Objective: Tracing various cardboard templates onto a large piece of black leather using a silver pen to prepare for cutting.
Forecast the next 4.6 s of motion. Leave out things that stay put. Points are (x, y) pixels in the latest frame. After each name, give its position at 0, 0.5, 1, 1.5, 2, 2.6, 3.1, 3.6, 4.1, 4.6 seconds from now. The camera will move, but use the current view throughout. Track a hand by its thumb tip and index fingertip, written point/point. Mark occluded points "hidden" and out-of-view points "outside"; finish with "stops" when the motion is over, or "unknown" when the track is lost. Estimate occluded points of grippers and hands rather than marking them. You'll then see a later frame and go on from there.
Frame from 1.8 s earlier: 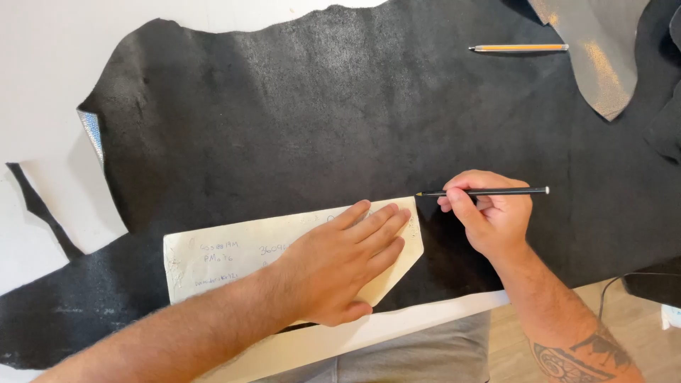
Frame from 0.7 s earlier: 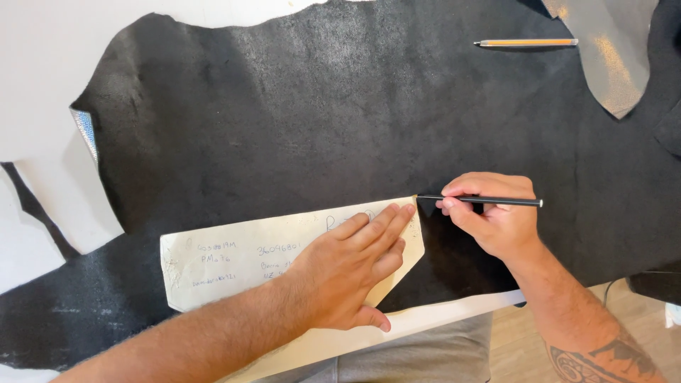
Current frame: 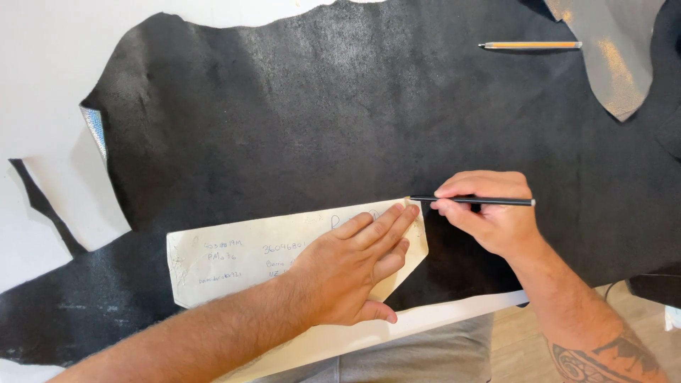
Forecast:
black pen with white end: (472, 200) (486, 198) (473, 197) (454, 202) (423, 204) (397, 205) (353, 215) (290, 221) (260, 225) (222, 233)
left hand: (398, 322)/(407, 242) (398, 321)/(405, 242) (382, 271)/(395, 242) (372, 285)/(391, 250) (368, 280)/(390, 249) (308, 300)/(281, 255) (308, 302)/(281, 258) (308, 304)/(271, 254) (314, 307)/(269, 252) (315, 308)/(263, 244)
right hand: (437, 202)/(440, 199) (452, 194)/(455, 198) (440, 193)/(441, 197) (418, 199)/(424, 202) (389, 203)/(394, 202) (363, 208)/(370, 207) (319, 223)/(328, 220) (257, 232)/(268, 227) (230, 231)/(239, 232) (191, 239)/(198, 240)

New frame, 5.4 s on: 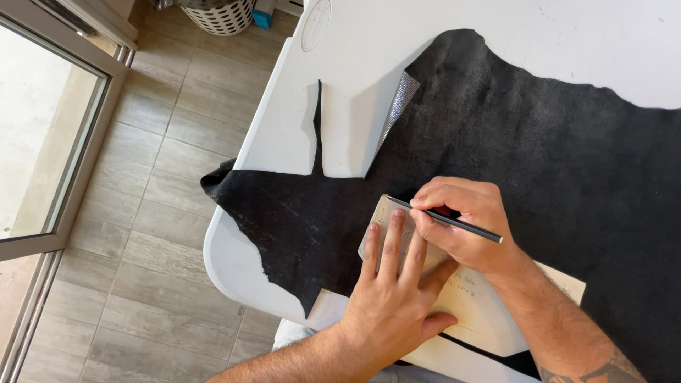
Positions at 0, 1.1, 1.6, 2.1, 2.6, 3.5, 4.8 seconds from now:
black pen with white end: (444, 218) (441, 207) (439, 206) (438, 202) (434, 188) (413, 210) (520, 259)
left hand: (451, 321)/(462, 247) (451, 322)/(451, 248) (453, 322)/(454, 248) (450, 322)/(458, 249) (449, 322)/(460, 249) (448, 323)/(452, 255) (448, 322)/(454, 259)
right hand: (414, 207)/(417, 212) (408, 198)/(408, 200) (407, 198)/(406, 199) (406, 195)/(404, 199) (400, 192)/(400, 201) (381, 219)/(383, 226) (489, 255)/(482, 251)

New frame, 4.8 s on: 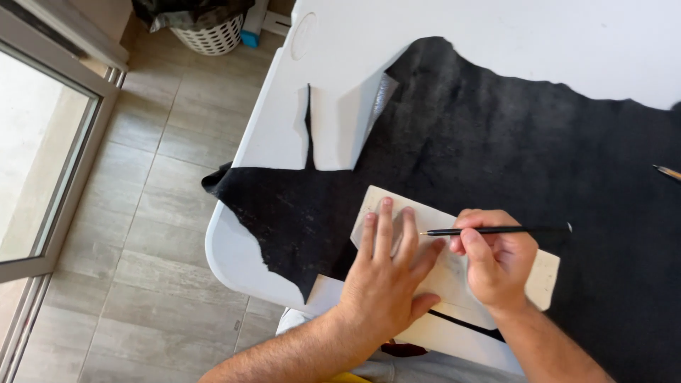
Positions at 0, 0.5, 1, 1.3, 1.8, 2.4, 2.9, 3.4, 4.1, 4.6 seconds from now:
black pen with white end: (496, 230) (499, 215) (433, 233) (406, 245) (405, 248) (418, 265) (428, 290) (437, 307) (442, 305) (460, 310)
left hand: (439, 300)/(440, 239) (378, 244)/(389, 232) (377, 246)/(383, 232) (381, 234)/(382, 227) (378, 228)/(381, 229) (380, 235)/(377, 230) (391, 248)/(391, 240) (397, 264)/(397, 264) (404, 271)/(405, 260) (410, 289)/(403, 267)
right hand: (469, 229)/(463, 227) (477, 215)/(462, 224) (402, 235)/(394, 237) (381, 241)/(371, 242) (378, 243)/(371, 246) (390, 260)/(387, 271) (399, 284)/(391, 280) (411, 303)/(399, 294) (415, 303)/(408, 302) (430, 307)/(424, 307)

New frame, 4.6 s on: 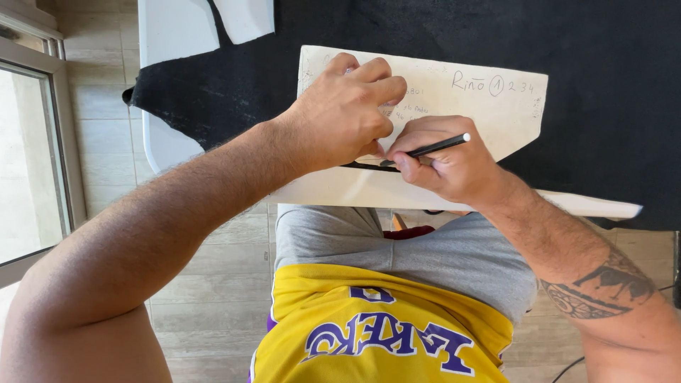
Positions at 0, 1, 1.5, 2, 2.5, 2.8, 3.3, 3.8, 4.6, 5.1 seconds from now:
black pen with white end: (426, 150) (473, 165) (502, 168) (530, 165) (530, 153) (525, 152) (577, 122) (568, 121) (647, 164) (593, 180)
left hand: (384, 156)/(370, 133) (416, 168)/(422, 160) (431, 166)/(445, 160) (460, 165)/(462, 162) (459, 169)/(470, 162) (455, 170)/(466, 161) (472, 160)/(474, 151) (465, 158)/(489, 143) (517, 141)/(515, 141) (545, 119)/(551, 123)
right hand: (390, 155)/(389, 160) (442, 167)/(435, 170) (468, 170)/(463, 174) (496, 167)/(490, 174) (503, 158)/(500, 168) (499, 158)/(494, 168) (548, 128)/(540, 140) (536, 134)/(535, 142) (617, 136)/(611, 145) (579, 150)/(574, 161)

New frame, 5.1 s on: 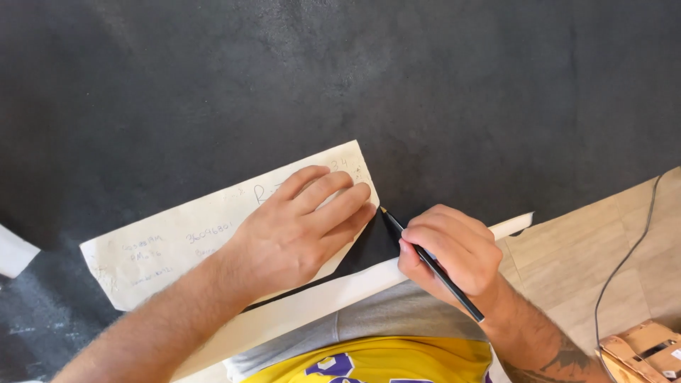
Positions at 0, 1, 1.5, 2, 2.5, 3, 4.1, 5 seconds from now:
black pen with white end: (431, 263) (403, 260) (388, 226) (416, 235) (409, 257) (397, 220) (417, 186) (438, 126)
left hand: (353, 216)/(367, 209) (349, 217)/(363, 203) (341, 220)/(361, 207) (341, 223)/(363, 205) (345, 221)/(365, 204) (342, 224)/(363, 203) (347, 225)/(364, 201) (346, 223)/(365, 196)
right hand: (405, 233)/(408, 240) (384, 225)/(392, 235) (364, 191)/(371, 200) (395, 196)/(397, 205) (385, 223)/(393, 230) (376, 185)/(379, 194) (390, 154)/(396, 158) (392, 123)/(392, 126)

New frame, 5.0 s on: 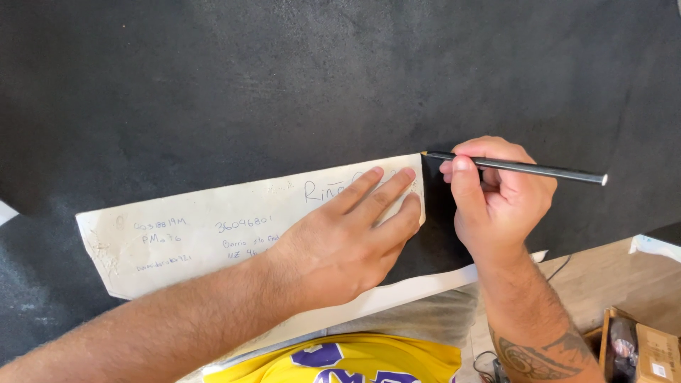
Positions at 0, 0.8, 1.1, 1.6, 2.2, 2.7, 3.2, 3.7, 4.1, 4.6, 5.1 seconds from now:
black pen with white end: (515, 167) (476, 184) (537, 161) (556, 168) (553, 168) (568, 160) (586, 244) (439, 314) (428, 286) (409, 295) (543, 243)
cardboard template with handwriting: (259, 238) (259, 238) (259, 238) (278, 250) (281, 271) (277, 288) outside outside outside outside outside
left hand: (396, 243)/(415, 217) (401, 239)/(421, 204) (403, 244)/(412, 225) (346, 308)/(395, 225) (327, 328)/(348, 260) (306, 312)/(331, 297) outside outside outside (321, 193)/(320, 146) (250, 294)/(187, 231)
right hand: (466, 152)/(460, 153) (424, 169)/(424, 166) (526, 147)/(521, 149) (513, 146)/(511, 141) (509, 148)/(504, 141) (528, 146)/(519, 135) (554, 273)/(525, 269) (436, 324)/(435, 333) (426, 289)/(421, 294) (408, 290)/(406, 286) (551, 236)/(539, 230)

